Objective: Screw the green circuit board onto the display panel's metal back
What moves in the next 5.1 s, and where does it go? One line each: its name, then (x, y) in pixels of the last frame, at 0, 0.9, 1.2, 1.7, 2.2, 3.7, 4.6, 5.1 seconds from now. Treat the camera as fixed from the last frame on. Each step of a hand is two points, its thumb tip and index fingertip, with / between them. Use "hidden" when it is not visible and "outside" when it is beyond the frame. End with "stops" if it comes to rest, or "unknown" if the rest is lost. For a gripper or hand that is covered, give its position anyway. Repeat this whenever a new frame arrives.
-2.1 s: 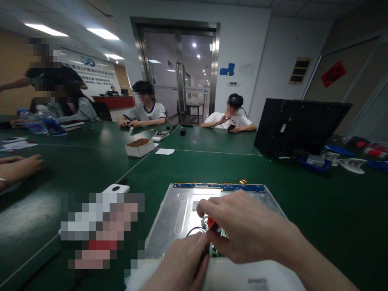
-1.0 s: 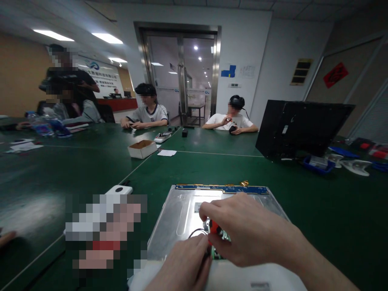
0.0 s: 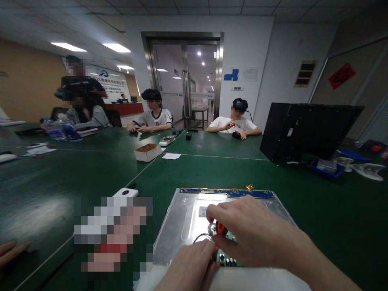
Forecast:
orange and black screwdriver: (220, 230) (220, 231) (222, 229) (221, 228) (221, 228) (225, 225) (262, 200) (257, 204)
left hand: (214, 264)/(218, 259) (214, 262)/(217, 262) (212, 264)/(219, 262) (211, 262)/(216, 261) (211, 263)/(216, 261) (210, 267)/(216, 265) (212, 213)/(215, 210) (214, 202)/(218, 204)
right hand: (218, 238)/(217, 233) (220, 241)/(214, 232) (216, 237)/(218, 232) (221, 235)/(218, 231) (220, 235)/(218, 231) (218, 232)/(222, 225) (263, 199)/(260, 201) (261, 203)/(255, 209)

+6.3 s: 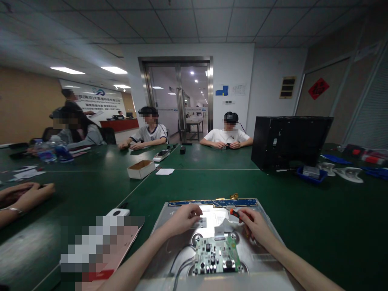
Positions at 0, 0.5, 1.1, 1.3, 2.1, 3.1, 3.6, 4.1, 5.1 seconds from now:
orange and black screwdriver: (234, 213) (235, 201) (242, 201) (241, 203) (240, 205) stops
small metal screw: (202, 214) (215, 222) (235, 234) (234, 236) hidden (234, 237) hidden hidden hidden
right hand: (236, 212)/(234, 218) (238, 202)/(236, 206) (246, 201)/(245, 205) (244, 203)/(244, 208) (243, 204)/(243, 210) stops

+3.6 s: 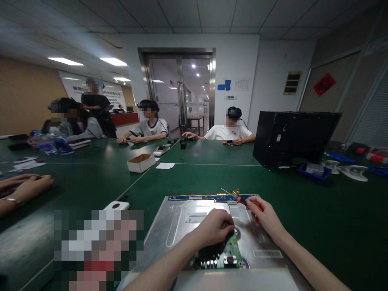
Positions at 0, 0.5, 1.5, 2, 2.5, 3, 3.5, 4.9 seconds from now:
orange and black screwdriver: (241, 200) (241, 200) (240, 203) (240, 203) (241, 202) (241, 201) (240, 203) (249, 203)
right hand: (245, 200)/(244, 205) (245, 201)/(245, 205) (243, 202)/(243, 207) (243, 202)/(244, 207) (244, 202)/(244, 207) (244, 202)/(245, 207) (243, 203)/(244, 206) (251, 202)/(254, 181)

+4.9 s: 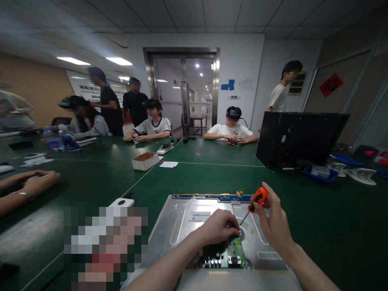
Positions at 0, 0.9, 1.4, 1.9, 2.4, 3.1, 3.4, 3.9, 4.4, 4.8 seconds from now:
orange and black screwdriver: (255, 203) (247, 205) stops
right hand: (256, 203)/(260, 182) (249, 205)/(247, 186) (245, 207)/(246, 187) (243, 209)/(248, 188) (244, 210)/(244, 189) (241, 212)/(246, 191) (243, 211)/(246, 191) (242, 211)/(246, 190) stops

